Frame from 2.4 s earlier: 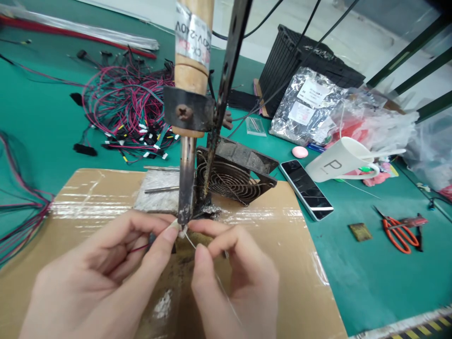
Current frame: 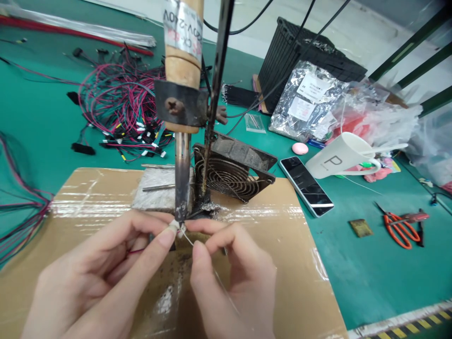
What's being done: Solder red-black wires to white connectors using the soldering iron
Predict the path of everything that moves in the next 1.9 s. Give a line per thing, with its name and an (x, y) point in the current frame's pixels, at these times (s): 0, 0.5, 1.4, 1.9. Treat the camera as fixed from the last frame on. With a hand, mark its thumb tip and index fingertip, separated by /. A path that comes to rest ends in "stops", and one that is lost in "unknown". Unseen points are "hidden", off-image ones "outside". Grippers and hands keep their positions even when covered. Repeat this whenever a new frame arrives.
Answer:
red-black wire with white connector: (155, 239) (156, 238) (157, 238) (171, 237)
left hand: (178, 223)/(170, 214) (172, 230)/(164, 223) (171, 230)/(164, 230) (171, 235)/(166, 232)

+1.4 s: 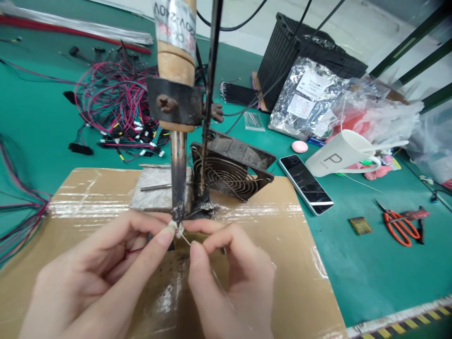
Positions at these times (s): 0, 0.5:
red-black wire with white connector: (155, 238) (170, 237)

